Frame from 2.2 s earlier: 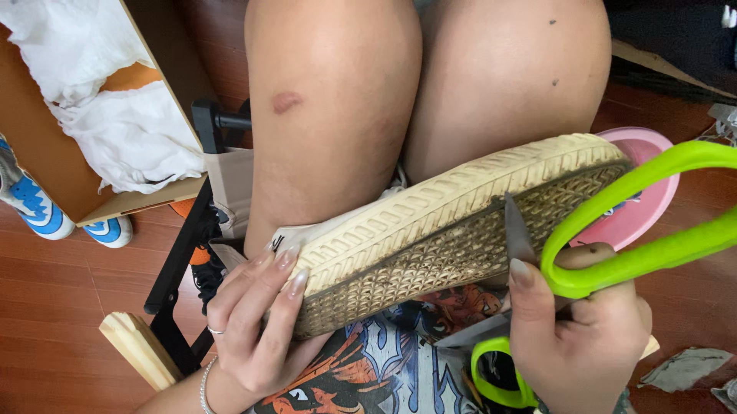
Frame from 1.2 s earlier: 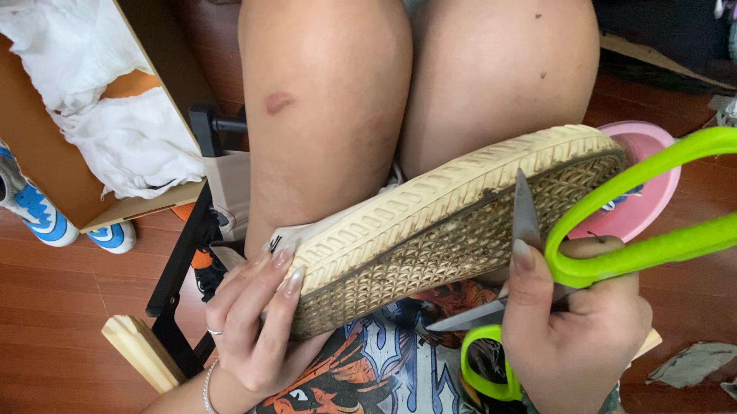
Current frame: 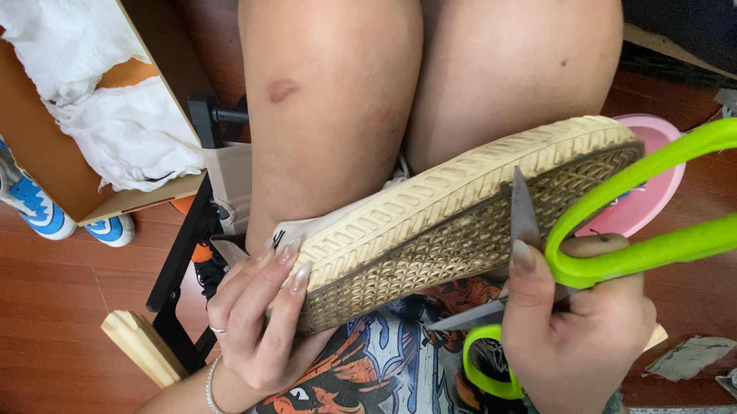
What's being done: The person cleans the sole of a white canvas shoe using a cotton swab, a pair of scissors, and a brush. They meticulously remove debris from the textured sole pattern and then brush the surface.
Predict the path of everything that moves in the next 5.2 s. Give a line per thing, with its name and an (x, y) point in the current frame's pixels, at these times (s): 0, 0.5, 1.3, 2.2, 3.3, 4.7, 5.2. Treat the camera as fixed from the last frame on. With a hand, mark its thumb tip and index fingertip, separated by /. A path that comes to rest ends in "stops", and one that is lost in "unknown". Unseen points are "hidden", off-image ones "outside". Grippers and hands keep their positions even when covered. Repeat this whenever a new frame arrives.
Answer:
white canvas shoe: (443, 224) (441, 220) (445, 224) (440, 221) (443, 219) (437, 231) (422, 234)
green-handled scissors: (560, 269) (552, 269) (565, 267) (538, 270) (557, 262) (584, 292) (597, 299)
left hand: (344, 297)/(301, 268) (345, 293)/(300, 267) (345, 294)/(307, 271) (342, 290)/(304, 268) (347, 296)/(305, 267) (338, 292)/(315, 296) (325, 300)/(325, 299)
right hand: (522, 244)/(553, 249) (517, 252)/(539, 255) (532, 241)/(555, 249) (502, 253)/(523, 249) (530, 237)/(552, 237) (549, 281)/(570, 284) (562, 293)/(578, 303)

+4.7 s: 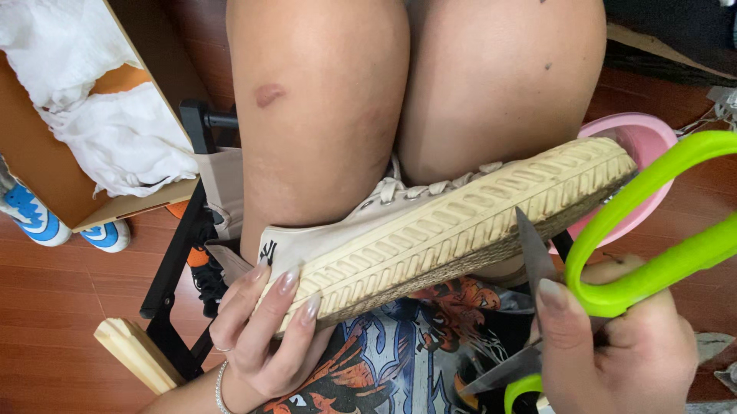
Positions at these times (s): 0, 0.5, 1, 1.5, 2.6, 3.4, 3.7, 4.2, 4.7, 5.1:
white canvas shoe: (438, 236) (423, 238) (424, 239) (417, 233) stops
green-handled scissors: (587, 297) (601, 303) (603, 324) (599, 279) (583, 288) (583, 296) (581, 281) (605, 284) (598, 286) (590, 280)
left hand: (339, 298)/(315, 303) (325, 306)/(325, 307) (328, 299)/(332, 298) (328, 292)/(329, 298) (330, 289)/(331, 296) (333, 287)/(329, 297) (336, 293)/(327, 297) (335, 287)/(331, 295) (332, 291)/(332, 298) (335, 293)/(332, 298)
right hand: (552, 286)/(573, 288) (565, 298)/(582, 307) (568, 304)/(580, 304) (561, 275)/(574, 255) (547, 273)/(561, 266) (547, 282)/(565, 280) (545, 267)/(557, 257) (573, 270)/(584, 264) (557, 275)/(567, 263) (548, 268)/(561, 256)

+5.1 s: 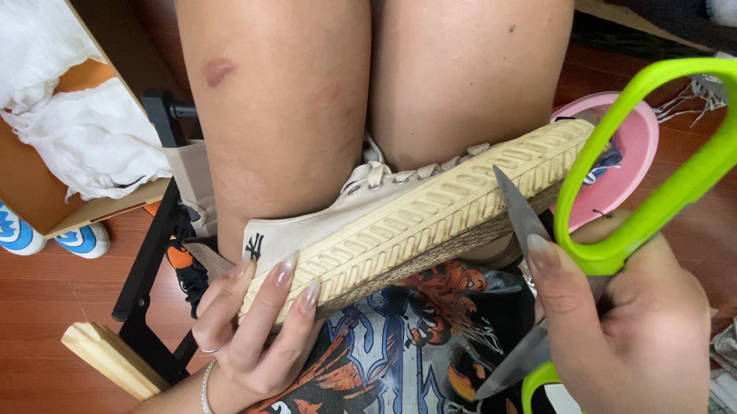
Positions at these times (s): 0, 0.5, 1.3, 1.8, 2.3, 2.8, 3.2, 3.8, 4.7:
white canvas shoe: (409, 219) (410, 219) (424, 214) (416, 192) (399, 202) (398, 182) (392, 176) (412, 165) (401, 154)
green-handled scissors: (585, 260) (590, 271) (616, 281) (663, 283) (661, 237) (664, 221) (672, 221) (660, 255) (650, 225)
left hand: (320, 287)/(314, 291) (313, 285)/(320, 285) (324, 299)/(290, 263) (311, 300)/(210, 243) (295, 325)/(203, 238) (380, 282)/(281, 103) (368, 274)/(277, 104) (386, 242)/(284, 115) (384, 240)/(282, 113)
right hand: (541, 250)/(554, 237) (548, 262)/(565, 263) (593, 266)/(596, 279) (644, 272)/(644, 272) (630, 234)/(637, 235) (616, 225)/(654, 203) (645, 236)/(682, 191) (603, 250)/(640, 240) (596, 219)/(619, 219)

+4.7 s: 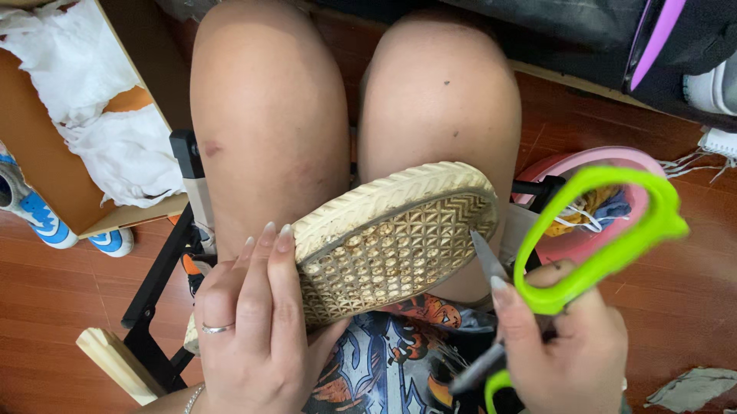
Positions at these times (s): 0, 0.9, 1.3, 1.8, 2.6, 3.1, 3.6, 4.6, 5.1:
green-handled scissors: (534, 299) (556, 299) (554, 310) (540, 299) (553, 264) (545, 253) (547, 256) (562, 300) (545, 303)
left hand: (346, 296)/(281, 236) (347, 294)/(276, 224) (351, 289)/(277, 228) (348, 295)/(276, 234) (331, 303)/(278, 228) (329, 298)/(279, 225) (334, 300)/(280, 226) (342, 291)/(276, 228) (348, 292)/(275, 234)
right hand: (500, 290)/(518, 290) (527, 288)/(544, 291) (520, 299)/(546, 296) (499, 277)/(526, 282) (543, 278)/(562, 253) (529, 263)/(558, 225) (523, 266)/(550, 247) (527, 288)/(556, 275) (506, 281)/(536, 281)

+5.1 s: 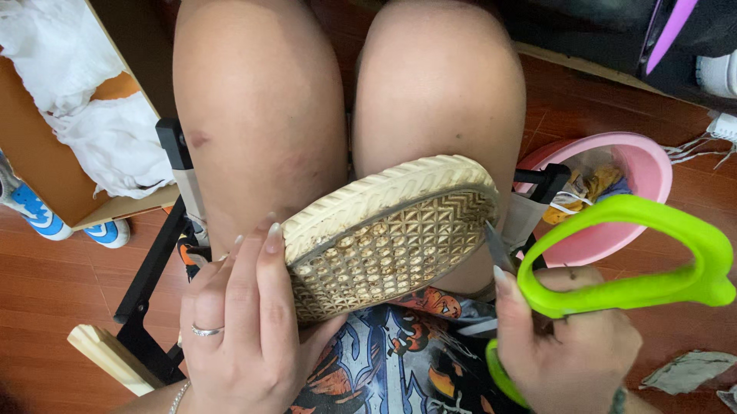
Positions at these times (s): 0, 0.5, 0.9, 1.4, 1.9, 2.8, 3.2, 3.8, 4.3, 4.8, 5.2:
white canvas shoe: (355, 244) (357, 242) (358, 250) (356, 249) (359, 249) (350, 245) (346, 250) (344, 267) (374, 295) (414, 300) (389, 378)
green-handled scissors: (541, 299) (547, 279) (561, 264) (565, 298) (571, 299) (525, 289) (524, 281) (530, 280) (596, 260) (654, 280) (716, 266)
left hand: (343, 290)/(267, 233) (344, 286)/(267, 226) (337, 300)/(268, 227) (333, 294)/(267, 226) (333, 295)/(271, 224) (341, 294)/(269, 229) (337, 301)/(267, 232) (327, 327)/(270, 243) (358, 335)/(300, 248) (409, 364)/(323, 236) (441, 391)/(430, 266)
right hand: (502, 277)/(533, 277) (509, 259)/(536, 261) (526, 258)/(549, 262) (529, 284)/(558, 280) (535, 291)/(568, 275) (487, 262)/(507, 273) (487, 261)/(512, 265) (498, 269)/(518, 267) (563, 245)/(578, 247) (622, 264)/(633, 262) (687, 243)/(679, 231)

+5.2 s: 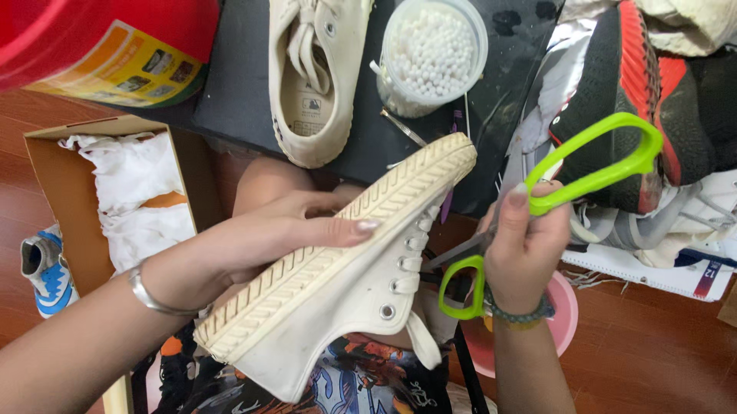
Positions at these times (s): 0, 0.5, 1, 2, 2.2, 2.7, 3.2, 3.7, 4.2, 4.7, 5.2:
white canvas shoe: (346, 270) (342, 267) (329, 231) (317, 215) (319, 213) (324, 211) (329, 213) stops
green-handled scissors: (530, 207) (509, 185) (544, 243) (481, 240) (468, 236) (474, 239) (480, 244) (472, 232) (464, 222) (474, 241) (487, 234)
left hand: (367, 231)/(376, 218) (353, 217)/(384, 240) (332, 295)/(297, 187) (311, 270)/(277, 173) (311, 268)/(275, 172) (308, 265)/(280, 174) (310, 259)/(281, 182) (311, 260)/(279, 180) (308, 266)/(280, 179) (313, 259)/(279, 180) (308, 265)/(281, 180)
right hand: (508, 192)/(510, 193) (500, 177)/(508, 181) (529, 234)/(532, 230) (459, 241)/(474, 238) (445, 238)/(462, 235) (449, 242)/(466, 233) (459, 254)/(480, 241) (441, 230)/(457, 219) (442, 223)/(456, 225) (450, 241)/(465, 228) (469, 247)/(481, 224)

